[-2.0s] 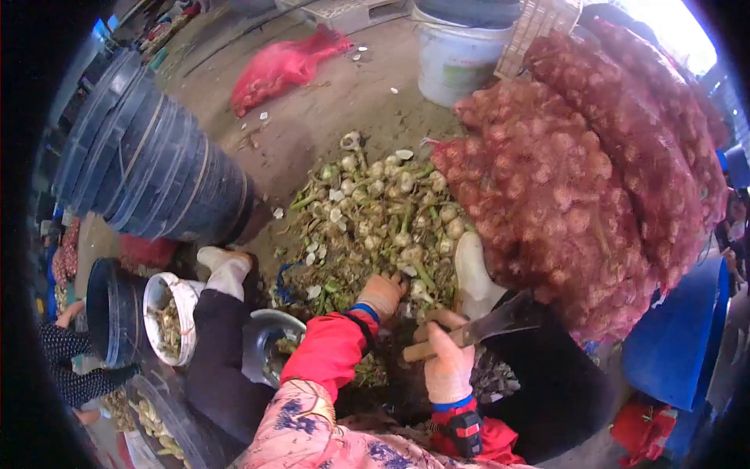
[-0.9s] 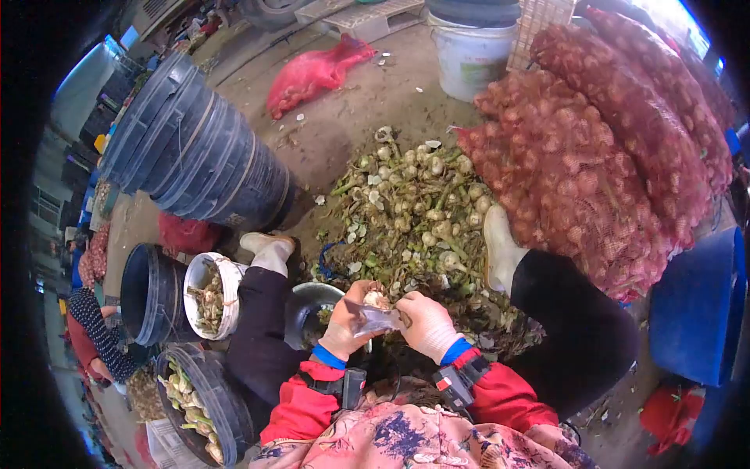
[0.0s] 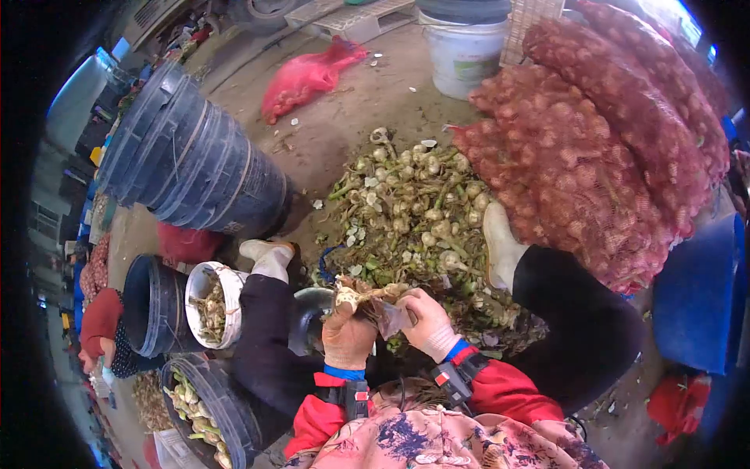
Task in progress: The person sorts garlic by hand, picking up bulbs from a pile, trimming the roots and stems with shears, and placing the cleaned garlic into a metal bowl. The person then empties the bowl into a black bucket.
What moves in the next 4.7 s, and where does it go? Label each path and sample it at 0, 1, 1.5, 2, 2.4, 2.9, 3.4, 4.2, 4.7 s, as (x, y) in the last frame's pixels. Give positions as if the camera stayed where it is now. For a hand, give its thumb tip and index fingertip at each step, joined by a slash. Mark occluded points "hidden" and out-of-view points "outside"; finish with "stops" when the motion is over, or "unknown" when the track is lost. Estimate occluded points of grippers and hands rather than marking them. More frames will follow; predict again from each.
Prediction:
wide-bladed knife with wooden handle: (393, 317) (521, 260) (428, 279) (381, 330) (436, 280) (423, 303) (394, 315) (463, 273) (469, 265)
garlic bulb with stem: hidden hidden (387, 284) (377, 316) (348, 306) (356, 302) (353, 291) hidden hidden
left hand: (346, 307)/(355, 281) (460, 264)/(446, 261) (396, 307)/(390, 264) (392, 335)/(379, 304) (367, 318)/(342, 288) (359, 318)/(356, 289) (348, 293)/(357, 283) (366, 306)/(355, 286) (341, 309)/(335, 295)
right hand: (401, 318)/(400, 306) (471, 255)/(477, 250) (427, 300)/(430, 286) (408, 332)/(405, 324) (432, 304)/(432, 295) (421, 314)/(420, 304) (406, 309)/(404, 297) (438, 284)/(442, 277) (437, 283)/(442, 277)

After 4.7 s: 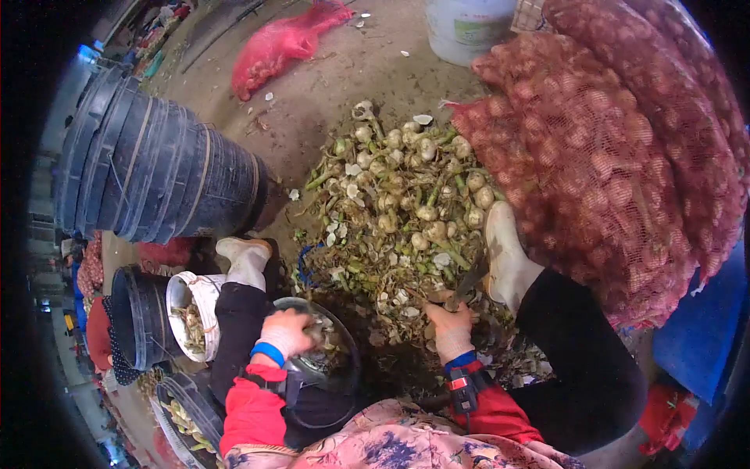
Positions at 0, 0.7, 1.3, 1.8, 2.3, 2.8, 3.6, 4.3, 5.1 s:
wide-bladed knife with wooden handle: (465, 285) (470, 285) (361, 365) (429, 331) (369, 365) (441, 288) (388, 317) (433, 302) (451, 296)
garlic bulb with stem: hidden (390, 259) (350, 353) (350, 385) (322, 361) hidden hidden hidden hidden
garlic bulb with stem: hidden hidden hidden hidden hidden hidden (360, 310) (343, 383) (308, 351)
left hand: (318, 334)/(311, 316) (384, 286)/(379, 256) (372, 374)/(353, 336) (376, 403)/(338, 359) (323, 376)/(319, 338) (342, 317)/(328, 294) (377, 325)/(362, 285) (370, 403)/(340, 360) (308, 355)/(288, 327)
right hand: (427, 306)/(433, 298) (423, 298)/(425, 290) (390, 367)/(386, 359) (423, 335)/(423, 326) (377, 359)/(373, 345) (416, 315)/(420, 305) (396, 328)/(399, 316) (429, 336)/(430, 319) (427, 315)/(431, 306)

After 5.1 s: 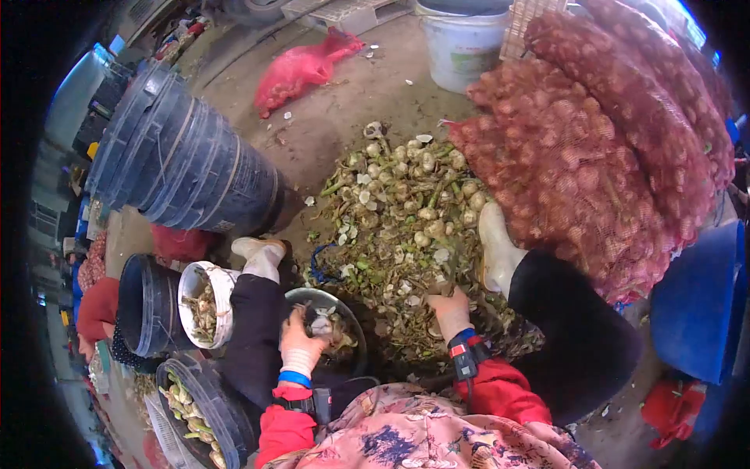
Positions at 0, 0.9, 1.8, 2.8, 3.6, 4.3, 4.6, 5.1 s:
wide-bladed knife with wooden handle: (450, 281) (414, 284) (421, 287) (483, 264) (375, 312) (418, 300) (385, 314) (454, 277)
garlic bulb with stem: hidden (385, 271) (335, 318) hidden hidden hidden hidden hidden
garlic bulb with stem: hidden hidden hidden hidden (372, 292) (328, 303) (330, 304) (320, 308)
left hand: (320, 328)/(304, 302) (390, 291)/(382, 254) (353, 334)/(333, 303) (413, 251)/(406, 251) (385, 312)/(372, 274) (347, 315)/(332, 292) (335, 311)/(338, 294) (339, 326)/(307, 290)
right hand: (429, 299)/(432, 291) (416, 295)/(418, 288) (418, 305)/(421, 296) (444, 275)/(451, 270) (402, 316)/(401, 308) (410, 307)/(412, 296) (387, 322)/(387, 306) (430, 293)/(437, 285)

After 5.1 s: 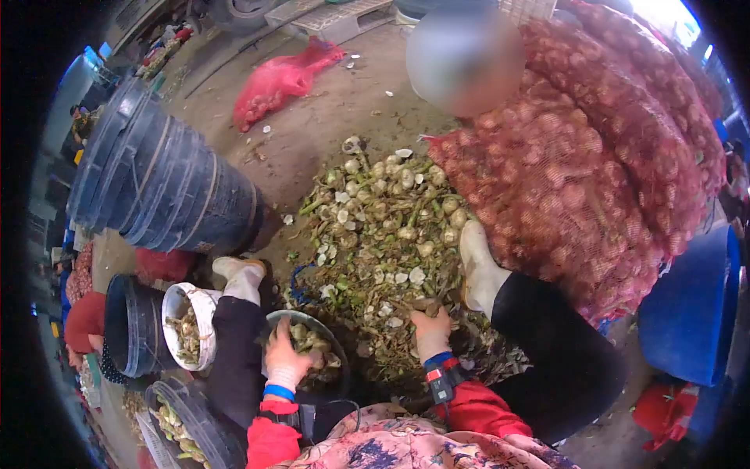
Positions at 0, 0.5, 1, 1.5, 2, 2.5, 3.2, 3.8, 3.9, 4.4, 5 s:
wide-bladed knife with wooden handle: (435, 299) (491, 280) (487, 286) (479, 286) (472, 277) (453, 291) (440, 287) (349, 353) (344, 360) (348, 368) (360, 345)
garlic bulb with stem: hidden hidden hidden hidden (407, 243) (183, 309) hidden hidden hidden hidden hidden
garlic bulb with stem: hidden hidden hidden hidden hidden (371, 282) (380, 269) (336, 335) (335, 345) (341, 359) (282, 341)
left hand: (319, 352)/(286, 317) (462, 224)/(460, 210) (379, 279)/(376, 259) (392, 239)/(394, 226) (405, 257)/(402, 233) (193, 309)/(186, 300) (375, 286)/(371, 258) (337, 333)/(341, 315) (328, 331)/(341, 325) (345, 355)/(347, 334) (294, 348)/(288, 320)
right hand: (411, 316)/(418, 307) (440, 280)/(448, 272) (446, 286)/(453, 282) (435, 291)/(443, 284) (428, 290)/(433, 283) (413, 316)/(416, 307) (401, 306)/(403, 299) (377, 351)/(373, 344) (375, 358)/(371, 351) (381, 363)/(376, 353) (371, 349)/(372, 335)

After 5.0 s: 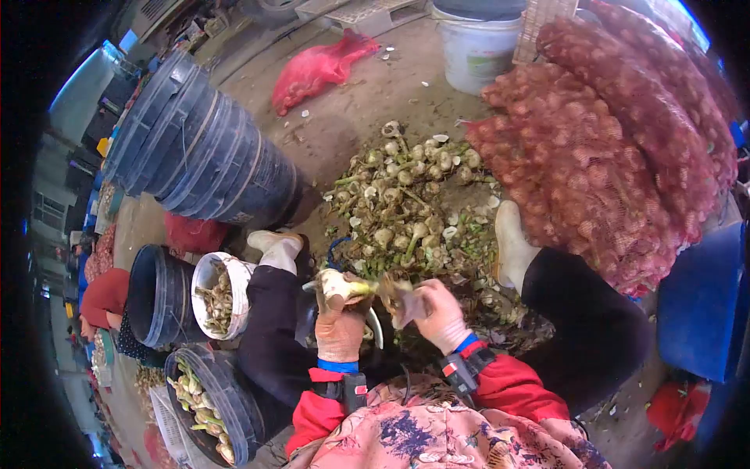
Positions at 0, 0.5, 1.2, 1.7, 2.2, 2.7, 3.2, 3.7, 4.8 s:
wide-bladed knife with wooden handle: (403, 305) (458, 280) (463, 264) (466, 260) (452, 267) (425, 277) (394, 319) (445, 281) (443, 272)
garlic bulb with stem: hidden hidden hidden hidden hidden (390, 280) (394, 300) (355, 290) hidden
left hand: (342, 300)/(335, 275) (343, 312)/(343, 286) (393, 224)/(381, 217) (217, 272)/(199, 263) (393, 240)/(375, 237) (395, 294)/(391, 265) (417, 323)/(397, 288) (372, 302)/(355, 273) (346, 259)/(344, 249)
right hand: (413, 309)/(415, 294) (443, 294)/(443, 285) (437, 281)/(441, 273) (438, 286)/(440, 280) (429, 286)/(432, 280) (422, 293)/(424, 284) (424, 320)/(421, 313) (438, 289)/(441, 280) (425, 297)/(428, 290)

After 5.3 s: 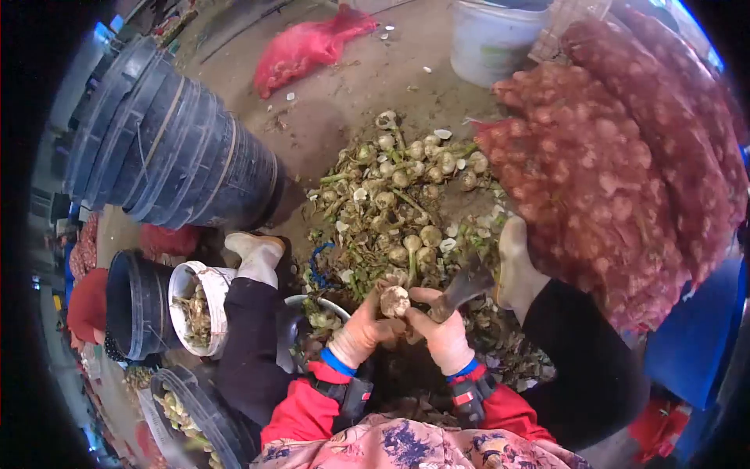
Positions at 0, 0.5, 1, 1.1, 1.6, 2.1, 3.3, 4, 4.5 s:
wide-bladed knife with wooden handle: (459, 292) (378, 358) (415, 324) (452, 298) (401, 337) (443, 295) (470, 300) (375, 370) (461, 291)
garlic bulb with stem: (394, 301) (382, 343) (375, 367) (357, 362) (355, 344) hidden hidden hidden hidden
garlic bulb with stem: hidden hidden hidden hidden hidden hidden (408, 339) (374, 362) (358, 370)
left hand: (400, 320)/(395, 286) (400, 362)/(381, 324) (385, 371)/(371, 339) (378, 378)/(353, 334) (359, 359)/(360, 325) (352, 281)/(344, 268) (417, 356)/(411, 314) (389, 374)/(374, 344) (389, 381)/(359, 351)
right hand: (411, 313)/(413, 295) (411, 362)/(411, 352) (434, 345)/(432, 337) (443, 330)/(443, 320) (406, 342)/(402, 329) (423, 321)/(428, 315) (423, 329)/(420, 320) (407, 367)/(405, 362) (455, 321)/(456, 311)

